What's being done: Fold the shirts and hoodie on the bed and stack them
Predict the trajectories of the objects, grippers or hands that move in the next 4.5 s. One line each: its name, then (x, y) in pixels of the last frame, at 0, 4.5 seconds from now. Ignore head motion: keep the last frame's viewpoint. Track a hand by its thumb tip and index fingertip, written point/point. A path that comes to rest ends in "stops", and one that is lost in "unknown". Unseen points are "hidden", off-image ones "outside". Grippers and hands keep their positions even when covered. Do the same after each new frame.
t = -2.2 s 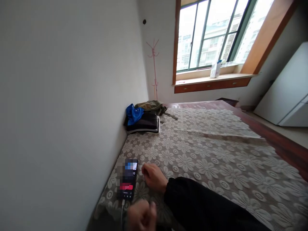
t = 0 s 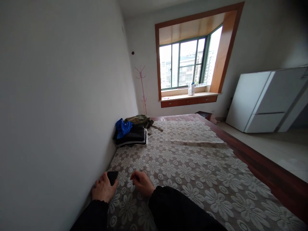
black smartphone: (110, 181) (105, 191)
blue marathon T-shirt: (123, 128) (147, 208)
right hand: (135, 181)/(131, 181) outside

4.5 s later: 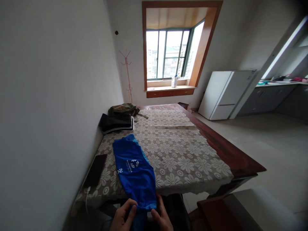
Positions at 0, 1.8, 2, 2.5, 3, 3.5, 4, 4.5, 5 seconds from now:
blue marathon T-shirt: (135, 173) (149, 206) (152, 144) (155, 167) (154, 168) (154, 169) (153, 159) (154, 162) (154, 161)
right hand: (156, 210)/(152, 192) (180, 173)/(173, 172) (185, 141)/(177, 137) (181, 183)/(176, 172) (183, 178)/(178, 177) (185, 168)/(182, 169) (166, 125)/(165, 122) (174, 142)/(172, 139) (173, 136)/(175, 138)

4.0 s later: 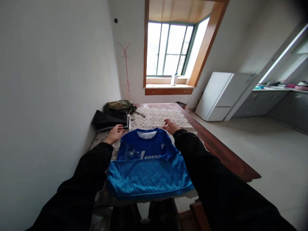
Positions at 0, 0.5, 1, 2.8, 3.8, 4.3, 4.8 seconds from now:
blue marathon T-shirt: (148, 163) (149, 166) (149, 164) (151, 190) (150, 169) stops
left hand: (125, 130)/(124, 128) (123, 149)/(125, 146) (123, 140)/(122, 140) (105, 222)/(112, 209) (113, 176)/(111, 173) (107, 190)/(109, 185) (107, 200)/(111, 185)
right hand: (164, 127)/(163, 124) (170, 145)/(169, 142) (170, 138)/(172, 140) (206, 209)/(198, 206) (187, 165)/(187, 163) (223, 173)/(227, 174) (224, 180)/(231, 186)

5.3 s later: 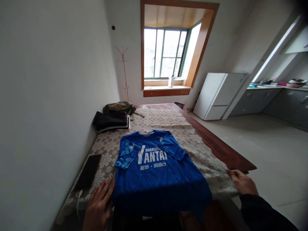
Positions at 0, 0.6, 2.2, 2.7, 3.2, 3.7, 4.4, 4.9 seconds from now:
left hand: (110, 198)/(115, 182) (106, 201)/(113, 189) unknown
right hand: (227, 171)/(229, 176) (226, 174)/(231, 180) (169, 116)/(174, 114) (169, 114)/(174, 112) (167, 131)/(168, 131) (164, 131)/(167, 132) (167, 132)/(162, 133) (165, 132)/(161, 131)

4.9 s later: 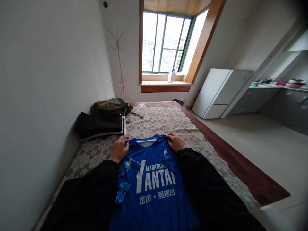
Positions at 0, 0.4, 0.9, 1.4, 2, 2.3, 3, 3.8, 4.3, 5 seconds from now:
blue marathon T-shirt: (153, 186) (153, 186) (152, 185) (152, 185) (153, 187) (153, 187) (152, 185) (155, 190) (155, 194) (155, 193)
left hand: (127, 143)/(130, 140) (125, 143)/(129, 145) (127, 143)/(132, 142) (133, 147)/(135, 141) (129, 147)/(132, 141) (125, 161)/(125, 151) (130, 164)/(118, 152) (130, 180)/(128, 163) (101, 212)/(105, 199) (106, 203)/(107, 200)
right hand: (169, 140)/(164, 138) (171, 141)/(163, 139) (169, 142)/(162, 137) (160, 146)/(157, 138) (162, 145)/(158, 137) (170, 156)/(167, 145) (166, 152)/(172, 142) (176, 170)/(170, 158) (202, 186)/(195, 177) (204, 182)/(204, 181)

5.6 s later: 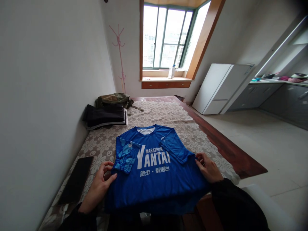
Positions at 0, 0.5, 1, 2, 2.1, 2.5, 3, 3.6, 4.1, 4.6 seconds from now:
blue marathon T-shirt: (154, 170) (153, 171) (152, 173) (152, 172) (152, 172) (153, 170) (152, 166) (151, 162) (150, 158) (150, 157)
left hand: (117, 172)/(112, 166) (106, 174)/(108, 168) (107, 174)/(110, 172) (130, 157)/(127, 146) (130, 153)/(127, 144) (133, 150)/(129, 139) (135, 151)/(127, 137) (135, 152)/(128, 139) (122, 142)/(122, 138) (120, 134)/(121, 135)
right hand: (196, 161)/(197, 159) (196, 163)/(197, 160) (195, 163)/(191, 159) (164, 149)/(163, 139) (165, 147)/(163, 139) (163, 145)/(165, 135) (163, 146)/(165, 135) (163, 146)/(165, 135) (163, 145)/(165, 135) (172, 130)/(171, 130)

